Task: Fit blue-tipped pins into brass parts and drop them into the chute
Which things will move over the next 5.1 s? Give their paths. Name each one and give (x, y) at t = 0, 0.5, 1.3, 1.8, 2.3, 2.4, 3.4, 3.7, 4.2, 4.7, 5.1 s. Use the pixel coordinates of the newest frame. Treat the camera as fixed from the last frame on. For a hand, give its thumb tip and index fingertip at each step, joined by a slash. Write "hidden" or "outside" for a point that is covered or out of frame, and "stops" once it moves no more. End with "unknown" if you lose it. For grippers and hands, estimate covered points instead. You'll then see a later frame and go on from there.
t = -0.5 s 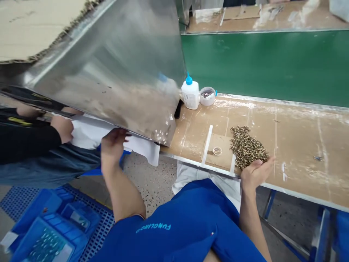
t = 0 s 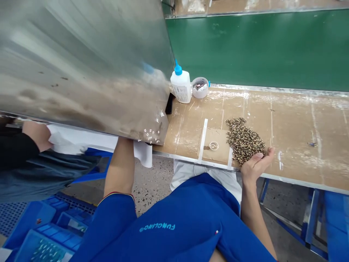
blue-tipped pin: hidden hidden (204, 152) (211, 156) stops
right hand: (260, 155)/(271, 146) (266, 159)/(273, 149) (237, 153)/(232, 152) (220, 147)/(220, 146) (218, 145)/(218, 145) (219, 146)/(218, 147) (222, 148)/(220, 151) (221, 149)/(219, 151) (219, 150)/(217, 152) (218, 151)/(216, 153) (222, 147)/(220, 149)

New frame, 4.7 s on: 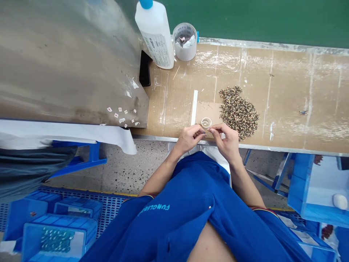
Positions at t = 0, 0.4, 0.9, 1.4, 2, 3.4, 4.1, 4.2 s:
small brass part: hidden hidden hidden hidden (232, 134) (209, 135) stops
wooden toothpick: (208, 130) (210, 126) (207, 122) stops
right hand: (211, 129)/(208, 132) (215, 124)/(213, 127) (242, 131)/(237, 130) (236, 139)/(235, 143) (234, 135)/(231, 138) (208, 135)/(207, 136) (207, 134)/(208, 138) (206, 135)/(207, 139)

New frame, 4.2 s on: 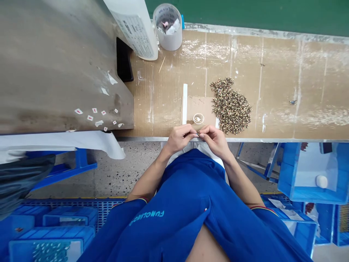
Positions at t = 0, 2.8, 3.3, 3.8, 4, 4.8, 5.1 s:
blue-tipped pin: (197, 135) (282, 113) stops
blue-tipped pin: hidden hidden (179, 142) (194, 133) stops
small brass part: (200, 133) (280, 113) stops
wooden toothpick: (198, 119) (198, 119) (198, 119) (199, 120) (198, 120) (203, 125) (200, 128)
right hand: (198, 133)/(200, 136) (291, 121)/(287, 122) (241, 125)/(240, 123) (202, 122)/(200, 123) (199, 119)/(196, 120) (210, 121)/(206, 123) (205, 125)/(201, 126)

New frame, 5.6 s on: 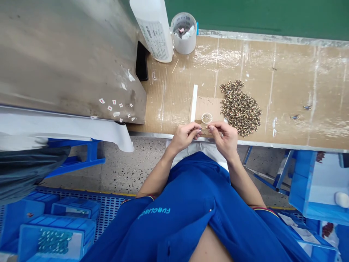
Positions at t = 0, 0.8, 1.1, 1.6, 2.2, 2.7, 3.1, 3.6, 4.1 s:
small brass part: hidden hidden hidden (227, 130) (228, 133) (212, 133) (209, 133) stops
wooden toothpick: (206, 128) (214, 119) (207, 119) stops
left hand: (200, 130)/(201, 131) (198, 130)/(200, 132) (198, 130)/(200, 133) (199, 130)/(201, 132) (202, 132)/(202, 134) (204, 135)/(203, 137) stops
right hand: (210, 125)/(206, 127) (218, 119)/(213, 121) (221, 118)/(220, 112) (228, 134)/(225, 132) (229, 133)/(228, 135) (212, 131)/(210, 132) (209, 131)/(207, 130) (208, 134)/(207, 133) (206, 135)/(206, 135)

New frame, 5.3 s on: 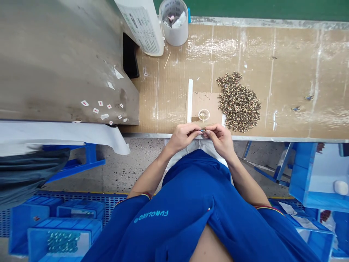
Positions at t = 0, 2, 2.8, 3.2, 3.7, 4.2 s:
blue-tipped pin: (202, 130) (302, 107) stops
small brass part: (204, 130) (299, 105) stops
left hand: (202, 131)/(202, 134) (80, 101)/(80, 97) (195, 128)/(194, 126) (195, 124)/(194, 121) (195, 128)/(195, 128) (195, 127)/(195, 127)
right hand: (206, 130)/(204, 130) (311, 118)/(316, 116) (241, 121)/(237, 118) (229, 118)/(228, 113) (246, 114)/(245, 107) (204, 124)/(203, 117)

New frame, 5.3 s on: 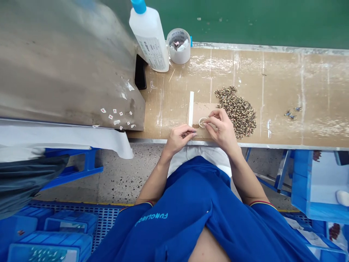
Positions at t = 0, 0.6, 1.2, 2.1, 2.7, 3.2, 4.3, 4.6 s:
small brass part: hidden hidden hidden hidden hidden (229, 136) (213, 137) (203, 136)
wooden toothpick: (203, 122) (209, 120) (201, 130) (204, 129) (204, 123) stops
left hand: (197, 133)/(197, 133) (197, 134)/(197, 134) (198, 134)/(197, 135) (197, 134)/(197, 135) (197, 134)/(197, 135) (198, 134)/(197, 135) (198, 134)/(198, 135) (203, 139)/(199, 140)
right hand: (206, 123)/(204, 126) (212, 120)/(210, 125) (206, 128)/(204, 130) (210, 125)/(207, 127) (234, 125)/(230, 124) (231, 139)/(228, 137) (215, 138)/(212, 138) (204, 136)/(203, 136)

